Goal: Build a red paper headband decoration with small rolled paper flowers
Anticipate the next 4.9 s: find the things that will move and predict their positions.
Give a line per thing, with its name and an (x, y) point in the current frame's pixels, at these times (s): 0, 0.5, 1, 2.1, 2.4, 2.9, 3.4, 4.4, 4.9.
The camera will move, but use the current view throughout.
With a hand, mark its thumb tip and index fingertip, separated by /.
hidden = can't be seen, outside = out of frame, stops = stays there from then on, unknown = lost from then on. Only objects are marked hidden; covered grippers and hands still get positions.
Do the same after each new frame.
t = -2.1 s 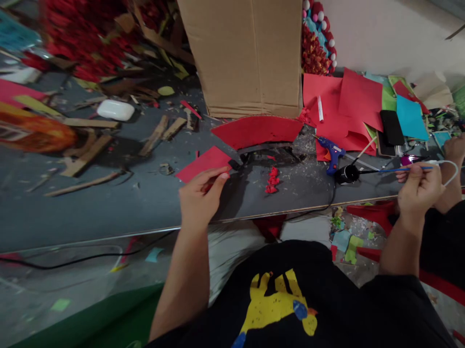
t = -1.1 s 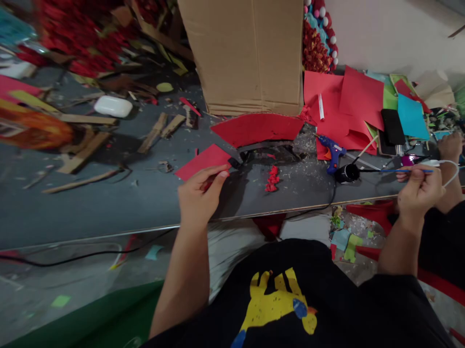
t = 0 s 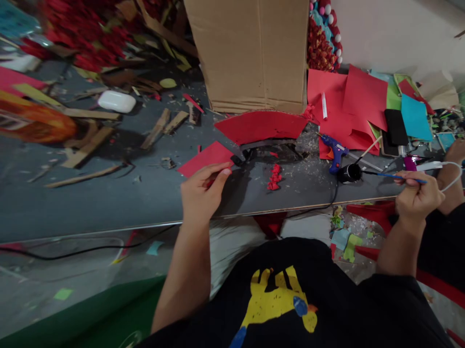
blue paintbrush: (394, 177) (388, 175) (376, 173) (369, 170) (370, 169) (371, 168) (377, 169) hidden hidden
small black jar: (350, 173) (350, 173) (350, 173) (350, 173) (350, 173) (350, 173) (350, 174) (371, 144) (371, 144)
right hand: (408, 176)/(398, 179) (400, 176)/(390, 179) (386, 166)/(379, 170) (382, 163)/(376, 167) (380, 162)/(374, 166) (383, 165)/(378, 161) (339, 182)/(365, 162) (372, 171)/(389, 165) (363, 175)/(362, 172)

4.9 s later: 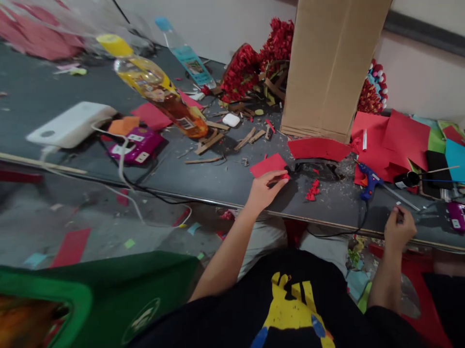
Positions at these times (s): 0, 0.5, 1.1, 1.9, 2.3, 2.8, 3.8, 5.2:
rolled red paper flower: (310, 197) (310, 197) (309, 195) hidden hidden (301, 186) stops
rolled red paper flower: (315, 184) (315, 184) hidden hidden hidden hidden (314, 179) (332, 181)
rolled red paper flower: hidden (305, 188) hidden hidden hidden hidden hidden (311, 196)
left hand: (287, 181)/(287, 174) (287, 183)/(291, 178) (306, 189)/(309, 187) (307, 183)/(302, 193) (308, 178)/(303, 188) (307, 174)/(301, 184) (306, 187)/(305, 184) (316, 199)/(311, 205)
right hand: (397, 209)/(395, 205) (326, 198)/(322, 189) (313, 189)/(307, 190) (304, 189)/(294, 181) (307, 182)/(299, 174) (304, 180)/(297, 171) (314, 183)/(309, 173) (313, 197)/(307, 191)

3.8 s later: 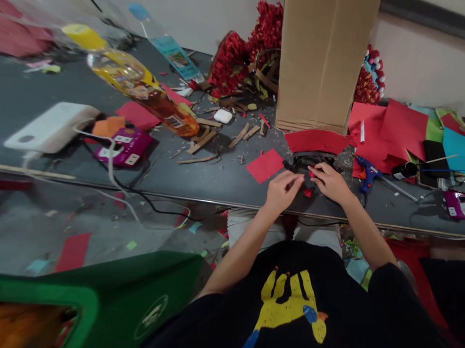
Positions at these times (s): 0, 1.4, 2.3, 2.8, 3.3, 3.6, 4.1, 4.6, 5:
small red paper piece: (265, 165) (265, 165) (265, 165) (265, 164) (295, 201) (308, 202) (301, 200) (332, 202) (326, 202)
rolled red paper flower: (312, 174) (329, 176) stops
rolled red paper flower: hidden (310, 191) (312, 187) (329, 185) stops
left hand: (304, 183)/(303, 180) (315, 194)/(310, 201) (309, 187)/(307, 193) (256, 165)/(258, 158) (294, 194)/(296, 184) (307, 201)/(315, 200) (305, 197)/(304, 205) (308, 206)/(319, 209) (298, 201)/(303, 199)
right hand: (313, 179)/(306, 168) (311, 192)/(305, 187) (320, 187)/(309, 181) (332, 191)/(329, 178) (302, 202)/(294, 202) (314, 201)/(304, 200) (302, 206)/(297, 189) (330, 202)/(321, 198) (319, 197)/(317, 201)

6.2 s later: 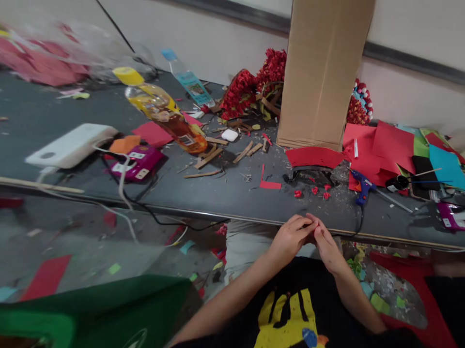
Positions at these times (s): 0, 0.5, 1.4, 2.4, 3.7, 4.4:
small red paper piece: (319, 220) (318, 222) hidden hidden (308, 195) (310, 203)
left hand: (312, 232)/(321, 225) (312, 219)/(320, 219) (322, 243)/(328, 244) (311, 210)/(327, 200) (312, 195)/(312, 194) (309, 204)/(311, 202)
right hand: (316, 227)/(306, 216) (316, 222)/(309, 229) (315, 237)/(317, 254) (317, 207)/(316, 215) (316, 197)/(305, 212) (314, 207)/(307, 200)

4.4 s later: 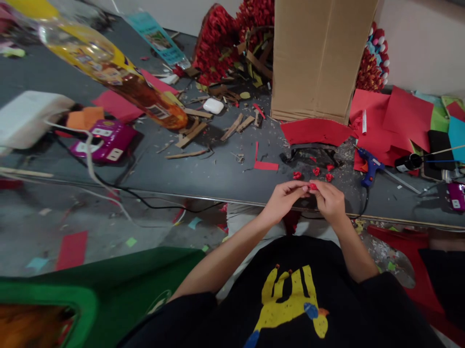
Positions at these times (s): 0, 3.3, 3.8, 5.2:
small red paper piece: (312, 187) (304, 168) stops
curved red paper headband: (317, 132) (317, 132) (315, 132) (308, 128)
blue hot glue gun: (371, 165) (371, 165) (370, 168) (374, 143)
left hand: (310, 188)/(312, 185) (278, 132)/(276, 125) (284, 139)/(287, 139) (270, 142)/(282, 140)
right hand: (315, 190)/(308, 183) (379, 217)/(373, 205) (365, 179)/(369, 181) (356, 156)/(381, 153)

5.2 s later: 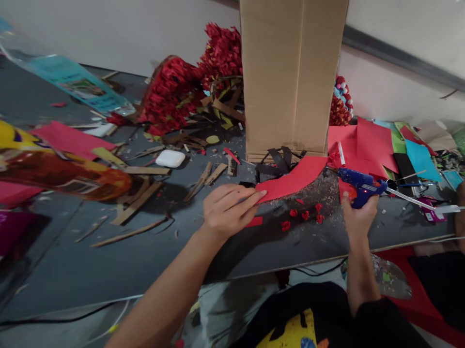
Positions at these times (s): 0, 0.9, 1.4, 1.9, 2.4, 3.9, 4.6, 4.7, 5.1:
curved red paper headband: (296, 180) (294, 180) (295, 180) (276, 164) (280, 168) (292, 175) stops
blue hot glue gun: (361, 185) (361, 184) (361, 184) (358, 181) (339, 180) stops
rolled red paper flower: (318, 207) (318, 207) (318, 207) (318, 207) (318, 206) (329, 163) stops
left hand: (254, 198)/(268, 194) (253, 198)/(265, 197) (252, 198)/(265, 196) (247, 183)/(246, 180) (251, 184)/(250, 181) (259, 190)/(261, 188) stops
right hand: (344, 192)/(365, 185) (348, 194)/(367, 184) (346, 193)/(365, 185) (353, 190)/(363, 186) (317, 209)/(314, 206) (332, 167)/(327, 164) (328, 168)/(321, 165) (328, 168)/(321, 164) (327, 170)/(332, 155)

